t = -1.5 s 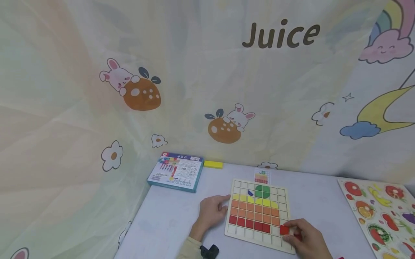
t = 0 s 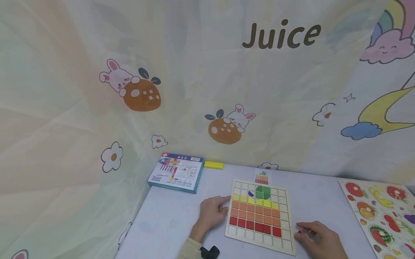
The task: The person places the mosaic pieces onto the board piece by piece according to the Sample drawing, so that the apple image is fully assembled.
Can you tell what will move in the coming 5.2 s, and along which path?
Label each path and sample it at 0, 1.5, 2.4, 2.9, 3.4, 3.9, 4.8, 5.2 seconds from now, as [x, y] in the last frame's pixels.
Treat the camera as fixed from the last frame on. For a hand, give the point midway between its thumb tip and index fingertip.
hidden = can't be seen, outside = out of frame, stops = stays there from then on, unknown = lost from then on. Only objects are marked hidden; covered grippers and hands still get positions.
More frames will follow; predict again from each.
red quarter-circle mosaic tile: [300, 232] hidden [299, 238] [299, 233] [272, 219] [243, 224] [232, 230] [232, 228]
right hand: [296, 233] [276, 219] [298, 242] [296, 235] [275, 221] [244, 227] [233, 231] [232, 235]

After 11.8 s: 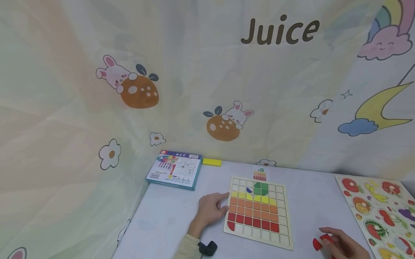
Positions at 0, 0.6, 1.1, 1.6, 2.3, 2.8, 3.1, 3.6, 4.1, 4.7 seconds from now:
red square mosaic tile: [326, 238] [266, 219] [240, 227] stops
red square mosaic tile: [338, 256] [338, 256] [338, 256] [338, 256] [338, 256] [338, 256] [335, 255] [336, 249] [300, 230] [253, 228]
right hand: [322, 234] [267, 222] [240, 231] [241, 232] [285, 233] outside [331, 258] [331, 249] [301, 231] [253, 231]

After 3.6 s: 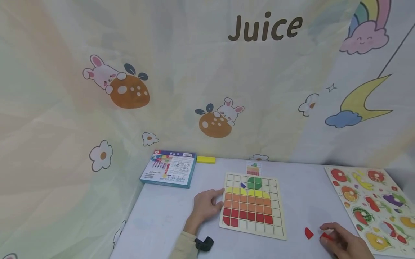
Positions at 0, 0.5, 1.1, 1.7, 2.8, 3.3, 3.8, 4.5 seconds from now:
red square mosaic tile: [326, 237] [292, 221] [248, 222] [243, 223] stops
red square mosaic tile: [339, 252] [339, 252] [339, 252] [339, 252] [339, 252] hidden hidden [259, 225]
right hand: [322, 237] [294, 222] [248, 224] [245, 227] unknown

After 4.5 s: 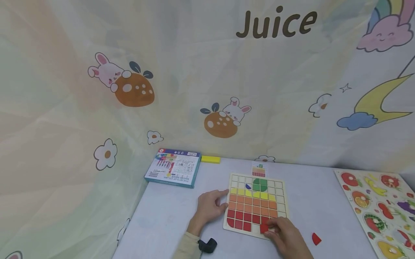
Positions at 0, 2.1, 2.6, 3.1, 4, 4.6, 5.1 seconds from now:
red square mosaic tile: hidden hidden [315, 245] [275, 228] [265, 230] stops

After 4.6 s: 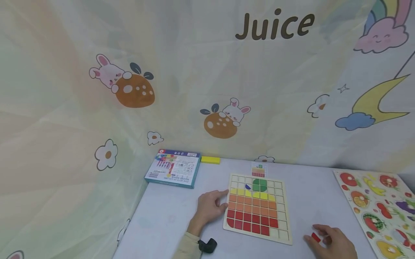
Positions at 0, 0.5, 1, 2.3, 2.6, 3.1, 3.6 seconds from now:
red quarter-circle mosaic tile: [316, 237] [311, 239] [308, 238] [274, 231] [273, 231] [273, 232] hidden
right hand: [311, 237] [309, 240] [310, 244] [277, 230] stops

